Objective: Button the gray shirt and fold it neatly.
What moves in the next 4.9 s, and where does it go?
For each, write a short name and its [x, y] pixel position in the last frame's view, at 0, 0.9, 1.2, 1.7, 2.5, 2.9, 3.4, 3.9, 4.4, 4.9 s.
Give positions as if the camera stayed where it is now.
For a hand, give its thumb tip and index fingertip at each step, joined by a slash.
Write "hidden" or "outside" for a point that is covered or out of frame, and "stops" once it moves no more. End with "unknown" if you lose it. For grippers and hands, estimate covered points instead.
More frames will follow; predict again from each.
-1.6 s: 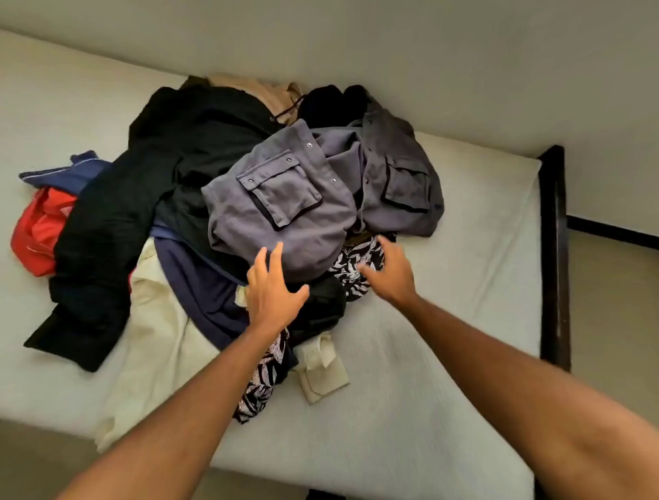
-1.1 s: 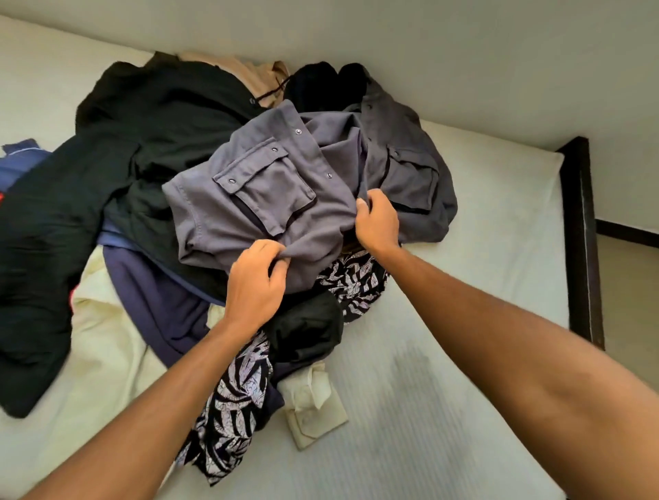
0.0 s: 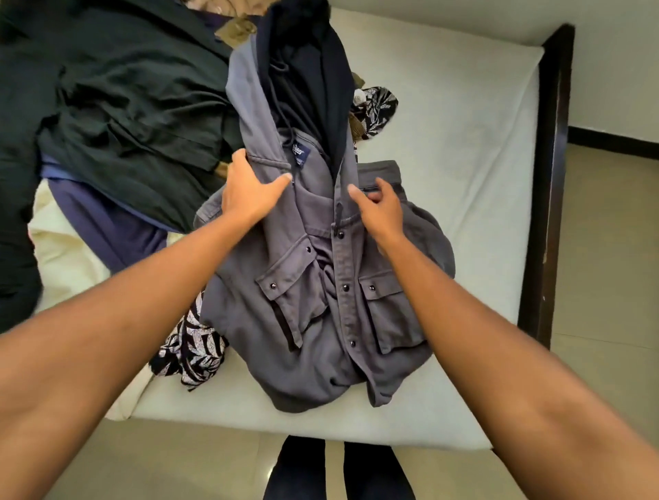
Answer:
gray hooded button-up shirt: [324, 263] [323, 245] [325, 253] [342, 254] [353, 284] [354, 297] [350, 287] [351, 278] [380, 290] [377, 281]
left hand: [287, 175]/[255, 164] [277, 242]/[263, 239] [302, 380]/[276, 389] [302, 328]/[299, 310] [328, 437]/[313, 406] [241, 382]/[239, 365] [369, 414]/[366, 394] [412, 380]/[384, 318] [390, 344]/[395, 336] [449, 398]/[438, 363]
right hand: [349, 187]/[367, 185] [404, 216]/[424, 204] [411, 316]/[436, 300] [438, 261]/[440, 252] [435, 359]/[447, 331] [445, 344]/[458, 339] [433, 367]/[441, 347] [447, 299]/[445, 278] [530, 334]/[526, 316] [523, 293]/[534, 302]

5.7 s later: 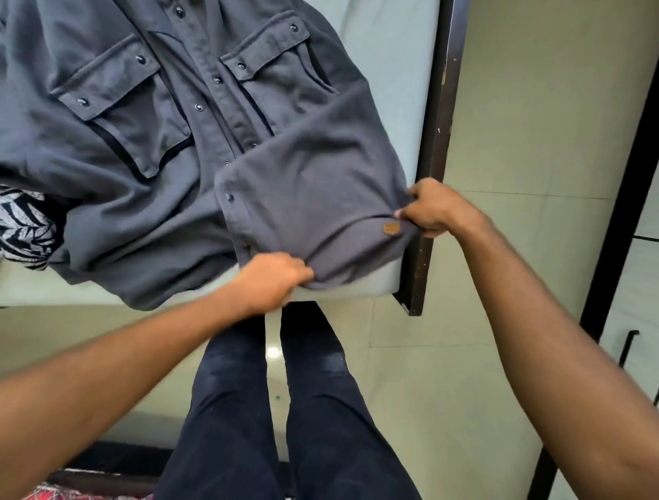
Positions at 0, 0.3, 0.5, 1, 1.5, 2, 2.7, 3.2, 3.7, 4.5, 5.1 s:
gray hooded button-up shirt: [211, 119] [205, 127] [213, 129] [192, 143] [206, 146] [203, 144] [206, 142] [211, 141] stops
left hand: [284, 296]/[299, 288] [283, 297]/[283, 291] [228, 274]/[218, 253] [244, 308]/[249, 300] [232, 269]/[230, 253] [231, 188]/[213, 188] [219, 183]/[222, 187] [224, 184]/[226, 187] [226, 186]/[229, 186] [234, 196]/[233, 186] [229, 185]/[232, 184]
right hand: [403, 213]/[411, 210] [350, 218]/[347, 194] [260, 253]/[253, 240] [233, 207]/[240, 200] [246, 239]/[267, 250] [253, 212]/[267, 214] [237, 191]/[244, 180] [240, 197]/[244, 188] [237, 198]/[240, 189] [241, 197]/[243, 187] [236, 195]/[236, 190]

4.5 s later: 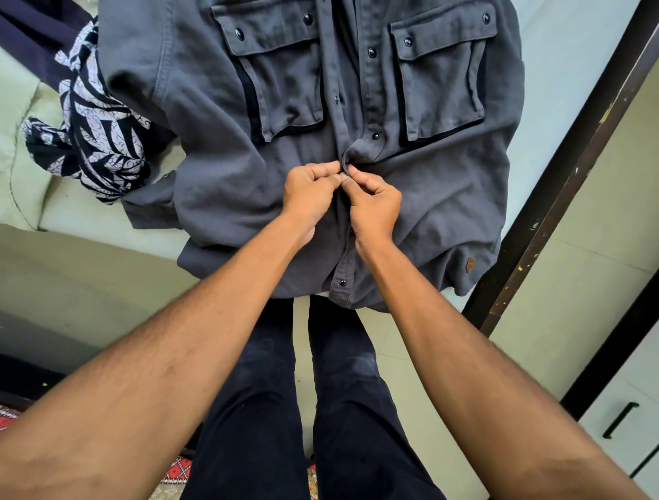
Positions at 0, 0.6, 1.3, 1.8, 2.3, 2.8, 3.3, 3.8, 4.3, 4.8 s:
gray hooded button-up shirt: [342, 113] [340, 112] [341, 112] [341, 111] [342, 111] [346, 109] [354, 108] [349, 100] stops
left hand: [340, 180]/[339, 168] [338, 167]/[345, 166] [338, 170]/[338, 165] [335, 172]/[334, 165] [336, 168]/[343, 168] [341, 107]/[328, 116] [342, 92]/[338, 102] [342, 95]/[349, 96] [344, 98]/[344, 95] [348, 99]/[352, 98]
right hand: [344, 182]/[349, 171] [339, 178]/[340, 172] [347, 181]/[350, 172] [341, 179]/[346, 169] [342, 178]/[340, 172] [357, 139]/[379, 145] [383, 124]/[387, 118] [357, 115]/[361, 104] [351, 114]/[353, 103] [348, 113]/[341, 126]

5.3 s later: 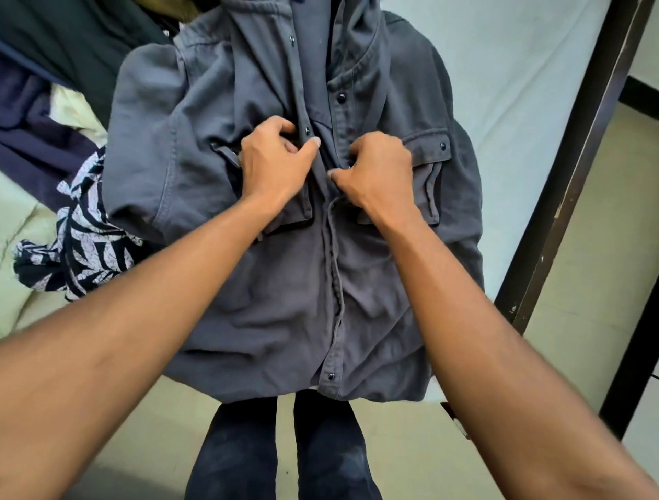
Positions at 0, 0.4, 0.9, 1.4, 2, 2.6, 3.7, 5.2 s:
left hand: [313, 130]/[294, 130] [311, 122]/[297, 147] [327, 118]/[330, 136] [326, 129]/[331, 140] [328, 129]/[324, 149] [303, 18]/[282, 47] [318, 77]/[318, 71] [301, 81]/[307, 86]
right hand: [341, 169]/[358, 170] [356, 166]/[356, 163] [344, 135]/[350, 123] [337, 137]/[347, 125] [317, 143]/[312, 140] [331, 88]/[346, 82] [330, 79]/[334, 64] [304, 86]/[309, 108]

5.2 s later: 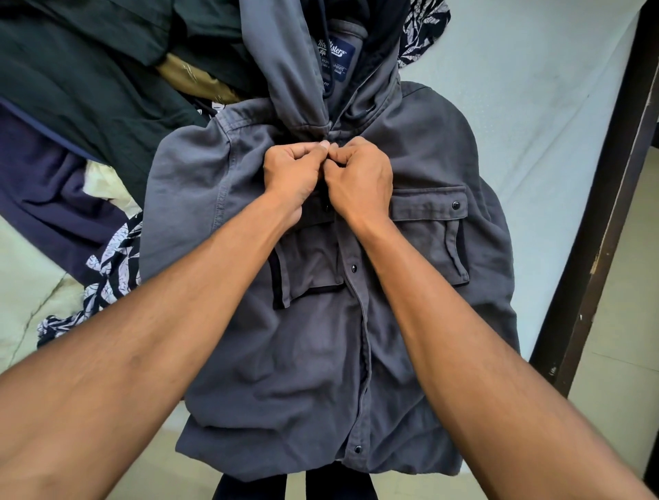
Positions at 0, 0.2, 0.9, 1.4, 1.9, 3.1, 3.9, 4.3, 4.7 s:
gray hooded button-up shirt: [342, 268] [342, 268] [350, 267] [376, 137] [353, 159] [335, 158] [239, 185] [132, 270] [320, 182]
left hand: [326, 147]/[333, 152] [328, 144]/[337, 150] [262, 147]/[235, 144] outside [150, 178]/[166, 191] [204, 71]/[212, 83] outside outside [21, 374]/[21, 365]
right hand: [330, 152]/[334, 171] [328, 166]/[331, 161] [433, 142]/[431, 148] outside [431, 163]/[457, 133] [251, 86]/[260, 135] outside outside [91, 325]/[113, 327]

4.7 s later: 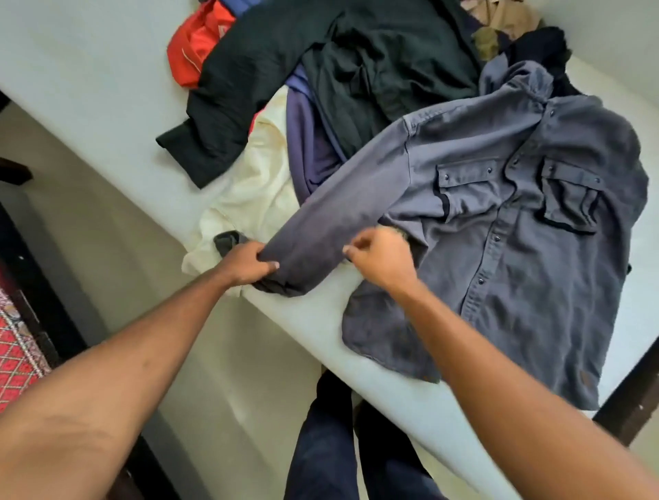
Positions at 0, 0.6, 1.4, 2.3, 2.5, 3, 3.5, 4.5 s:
gray hooded button-up shirt: [492, 227] [487, 230] [516, 243] [532, 231] [521, 238] [509, 241] [565, 239] [544, 236]
left hand: [278, 265]/[273, 261] [250, 292]/[232, 292] [438, 202]/[458, 190] [527, 139]/[534, 140] [547, 166]/[554, 165] [639, 210]/[646, 207] outside [609, 165]/[596, 177]
right hand: [346, 252]/[353, 258] [321, 204]/[305, 202] [505, 308]/[513, 299] [582, 336]/[573, 316] [626, 311]/[622, 293] [617, 267]/[615, 252] [656, 247]/outside outside

